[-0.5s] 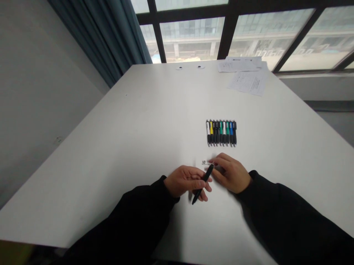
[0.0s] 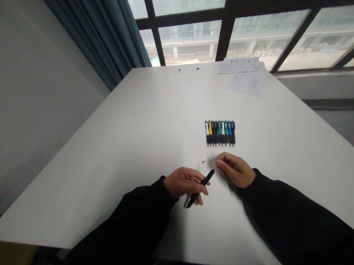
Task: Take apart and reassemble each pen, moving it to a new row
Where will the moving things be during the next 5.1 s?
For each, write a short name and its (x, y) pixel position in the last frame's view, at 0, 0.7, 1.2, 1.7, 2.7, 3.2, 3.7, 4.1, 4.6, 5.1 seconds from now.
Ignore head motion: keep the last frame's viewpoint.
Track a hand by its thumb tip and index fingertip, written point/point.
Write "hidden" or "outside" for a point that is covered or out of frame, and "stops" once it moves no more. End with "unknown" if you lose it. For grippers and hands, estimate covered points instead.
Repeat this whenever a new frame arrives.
silver pen tip cone: (203, 162) (203, 162) (203, 162) (203, 162) (216, 161) (216, 163) (215, 166) (215, 168) (215, 172) (216, 177)
small pen spring: (216, 163) (219, 169) (217, 171) (215, 170) hidden hidden hidden hidden hidden hidden
right hand: (217, 161)/(219, 168) (220, 159)/(224, 171) (217, 162)/(222, 172) (215, 168)/(215, 169) (217, 162)/(216, 156) (218, 164)/(217, 157) (210, 174)/(217, 175) (212, 172)/(220, 175) (216, 166)/(218, 178) (211, 172)/(226, 180)

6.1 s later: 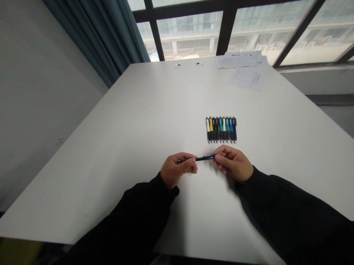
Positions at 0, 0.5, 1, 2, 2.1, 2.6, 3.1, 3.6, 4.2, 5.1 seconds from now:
black retractable pen: (197, 159) (208, 167) (207, 167) (199, 132) (202, 130) (203, 129) (204, 127) (199, 127) (162, 133) (161, 134)
bunch of colored pens: (221, 130) (221, 130) (221, 130) (221, 130) (221, 130) (225, 129) (219, 130) (212, 129) (176, 134) (176, 133)
left hand: (197, 160)/(195, 159) (218, 180)/(209, 171) (216, 181)/(210, 168) (201, 136)/(201, 133) (204, 134)/(204, 131) (225, 152)/(226, 127) (226, 145)/(227, 127) (217, 145)/(217, 128) (180, 149)/(183, 132) (184, 170)/(190, 143)
right hand: (216, 158)/(215, 156) (206, 139)/(203, 155) (207, 143)/(206, 158) (207, 157)/(206, 157) (221, 153)/(220, 156) (230, 125)/(234, 118) (227, 128)/(227, 121) (218, 129)/(216, 126) (183, 132)/(185, 124) (195, 158)/(195, 142)

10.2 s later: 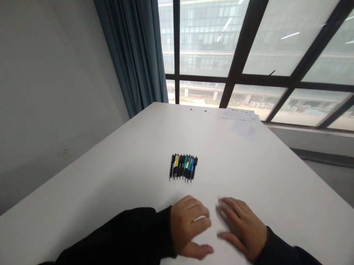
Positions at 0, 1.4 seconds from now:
left hand: (216, 264)/(214, 231) (198, 248)/(205, 205)
right hand: (221, 235)/(217, 210) (222, 231)/(215, 197)

